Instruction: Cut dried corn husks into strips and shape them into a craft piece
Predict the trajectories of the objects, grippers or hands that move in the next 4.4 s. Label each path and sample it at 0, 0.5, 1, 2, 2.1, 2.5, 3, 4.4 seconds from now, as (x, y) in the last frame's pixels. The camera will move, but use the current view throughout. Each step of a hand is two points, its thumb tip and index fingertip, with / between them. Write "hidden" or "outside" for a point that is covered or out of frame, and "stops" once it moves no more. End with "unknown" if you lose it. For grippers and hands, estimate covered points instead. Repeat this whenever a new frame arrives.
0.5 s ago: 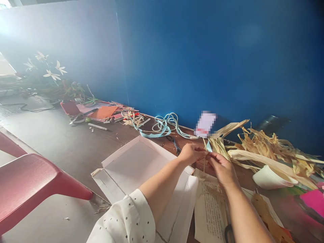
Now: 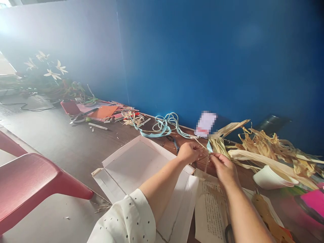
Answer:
thin corn husk strip: (207, 153) (196, 151) (206, 154) (204, 153) stops
left hand: (201, 151)/(201, 153) (170, 131)/(172, 133) (207, 153)/(206, 152) (203, 152)/(201, 157) stops
right hand: (209, 155)/(209, 155) (226, 152)/(226, 152) (206, 155)/(208, 154) (201, 159)/(204, 158) (201, 159)/(204, 157) (202, 157)/(203, 157) stops

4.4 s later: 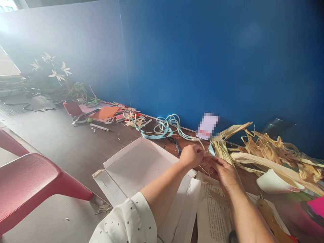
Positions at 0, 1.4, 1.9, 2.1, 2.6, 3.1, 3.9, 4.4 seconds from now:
left hand: (203, 152)/(204, 159) (203, 152)/(205, 156) (206, 153)/(205, 158) (206, 153)/(206, 159) (202, 151)/(202, 156) (201, 150)/(201, 153) (207, 151)/(205, 154) (208, 152)/(205, 153)

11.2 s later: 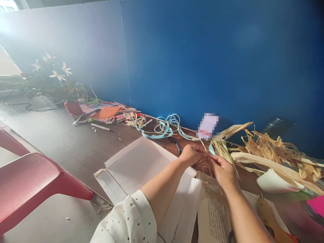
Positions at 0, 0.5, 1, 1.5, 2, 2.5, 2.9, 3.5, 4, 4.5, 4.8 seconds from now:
left hand: (207, 156)/(207, 155) (207, 157)/(206, 155) (209, 154)/(206, 155) (205, 152)/(205, 153) (205, 149)/(205, 152) (202, 154)/(202, 156) (200, 156)/(200, 159) (201, 156)/(201, 159) (201, 156)/(202, 159) (203, 155)/(203, 157) (203, 154)/(203, 157)
right hand: (207, 157)/(206, 157) (207, 156)/(206, 157) (208, 157)/(207, 156) (209, 157)/(206, 154) (209, 157)/(206, 154) (204, 157)/(202, 156) stops

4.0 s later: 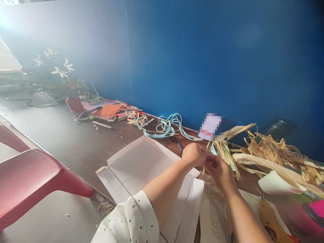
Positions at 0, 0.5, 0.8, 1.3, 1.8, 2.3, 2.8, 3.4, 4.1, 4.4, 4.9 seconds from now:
left hand: (203, 157)/(205, 160) (206, 155)/(206, 158) (206, 154)/(205, 157) (203, 150)/(203, 152) (204, 152)/(205, 154) (208, 153)/(206, 154) (209, 154)/(207, 155) (211, 154)/(208, 155) (216, 154)/(209, 156) (212, 154)/(208, 155) (212, 153)/(210, 155)
right hand: (203, 160)/(204, 159) (206, 160)/(204, 160) (206, 160)/(204, 159) (205, 160)/(203, 158) (208, 157)/(204, 155) (208, 158)/(205, 155) (207, 160)/(207, 157) (208, 159)/(208, 157) (209, 159)/(208, 154) (207, 159)/(206, 153) (211, 156)/(208, 154)

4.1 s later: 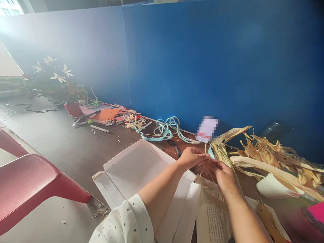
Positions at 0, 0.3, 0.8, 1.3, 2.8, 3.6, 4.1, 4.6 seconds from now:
left hand: (212, 158)/(206, 159) (208, 157)/(204, 158) (208, 157)/(207, 158) (205, 142)/(202, 154) (198, 159)/(200, 159) (205, 164)/(205, 161) (205, 163)/(202, 161) (210, 161)/(210, 161)

